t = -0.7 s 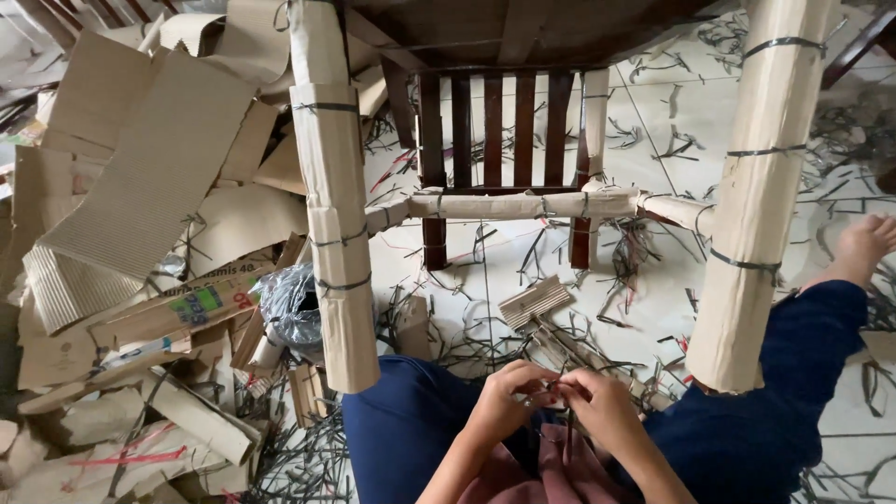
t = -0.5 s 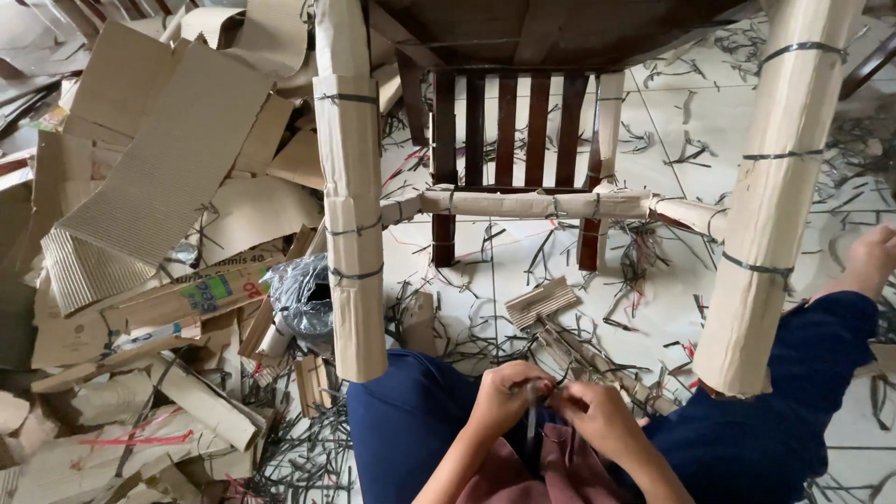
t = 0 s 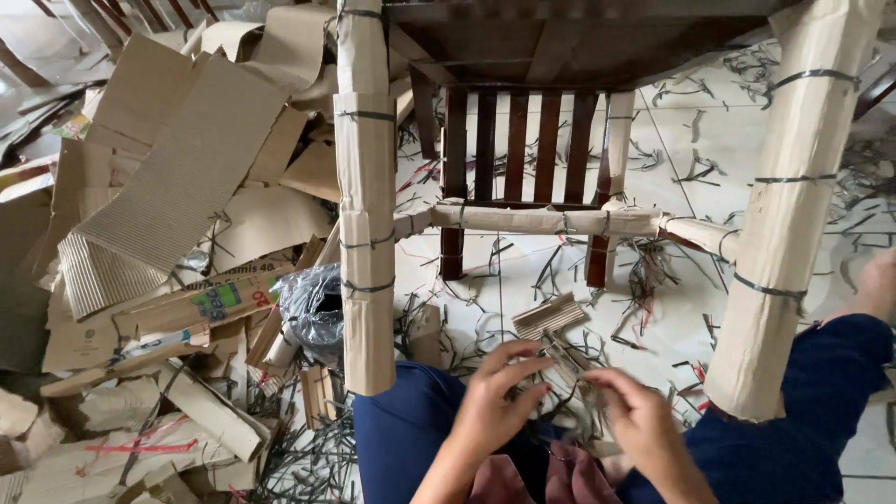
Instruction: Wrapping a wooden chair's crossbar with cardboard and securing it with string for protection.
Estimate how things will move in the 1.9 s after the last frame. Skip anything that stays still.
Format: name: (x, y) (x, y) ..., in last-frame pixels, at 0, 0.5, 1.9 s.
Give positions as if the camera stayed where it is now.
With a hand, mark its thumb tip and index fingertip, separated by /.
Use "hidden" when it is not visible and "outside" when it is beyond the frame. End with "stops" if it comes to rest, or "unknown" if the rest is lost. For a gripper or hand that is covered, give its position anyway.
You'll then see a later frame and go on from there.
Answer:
wooden chair wrapped in cardboard: (546, 146) (564, 147) (561, 170)
dark plastic string: (584, 388) (875, 282) (740, 339)
left hand: (544, 391)/(552, 361) (397, 314)/(378, 313) (406, 315)/(390, 309)
right hand: (605, 399)/(585, 374) (745, 278)/(778, 290) (675, 306)/(730, 274)

